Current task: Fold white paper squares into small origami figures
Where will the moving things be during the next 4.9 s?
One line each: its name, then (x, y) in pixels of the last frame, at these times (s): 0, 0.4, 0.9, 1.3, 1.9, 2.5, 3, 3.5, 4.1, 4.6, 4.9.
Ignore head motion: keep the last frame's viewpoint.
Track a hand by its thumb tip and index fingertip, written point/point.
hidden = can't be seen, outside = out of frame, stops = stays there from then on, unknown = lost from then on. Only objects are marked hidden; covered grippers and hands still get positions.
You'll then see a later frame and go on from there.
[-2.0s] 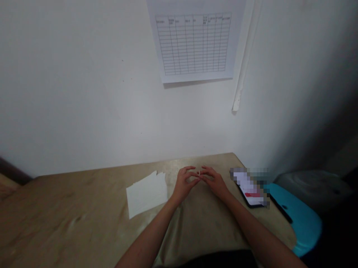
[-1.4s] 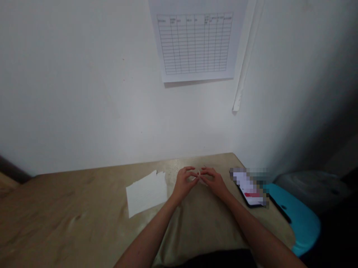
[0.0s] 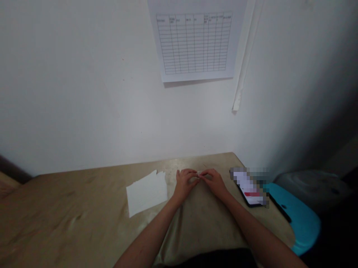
small white origami crane: (199, 176) (199, 177) (199, 179) (200, 180) (200, 183) (201, 183) (200, 184) (201, 184) (201, 187) stops

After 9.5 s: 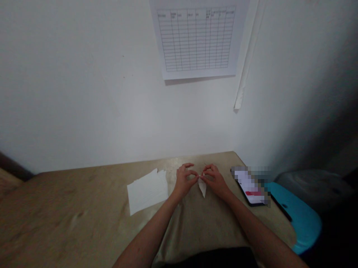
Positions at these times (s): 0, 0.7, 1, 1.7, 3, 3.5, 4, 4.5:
small white origami crane: (202, 185) (198, 178) (200, 175) (199, 176) stops
left hand: (198, 177)/(198, 177) (193, 170)/(192, 171) (194, 171)/(193, 171) (191, 171)/(193, 167) (194, 177)/(193, 177) (192, 175)/(192, 176) (194, 177)/(194, 176) (195, 177)/(194, 178)

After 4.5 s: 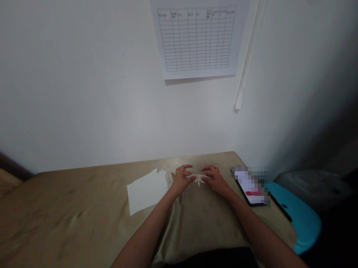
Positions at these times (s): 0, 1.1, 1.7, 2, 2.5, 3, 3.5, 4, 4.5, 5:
left hand: (194, 177)/(194, 178) (193, 177)/(194, 178) (193, 175)/(194, 175) (193, 177)/(193, 178) (193, 174)/(193, 175) (194, 174)/(194, 174) (192, 174)/(193, 174) (194, 174)/(195, 171) (196, 176)/(195, 175) (192, 173)/(192, 172)

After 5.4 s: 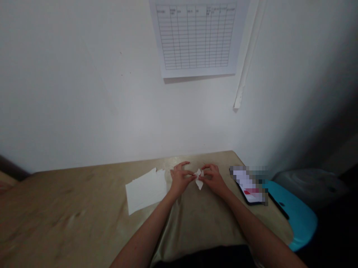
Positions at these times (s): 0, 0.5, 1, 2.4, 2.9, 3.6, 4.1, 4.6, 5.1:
right hand: (199, 178)/(199, 176) (202, 174)/(202, 174) (201, 175)/(204, 177) (201, 177)/(201, 178) (200, 178)/(200, 178) (200, 178)/(200, 178) (199, 180)/(198, 181) (202, 174)/(204, 168) (200, 178)/(201, 177)

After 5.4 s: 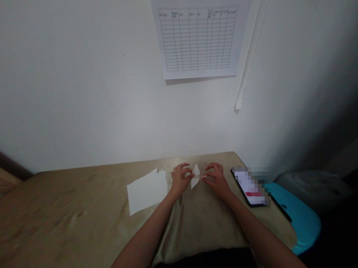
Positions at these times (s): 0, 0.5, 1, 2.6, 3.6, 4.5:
left hand: (192, 175)/(193, 173) (194, 176)/(194, 175) (195, 177)/(196, 177) (196, 179)/(195, 180) (195, 181)/(195, 181) (194, 176)/(194, 177)

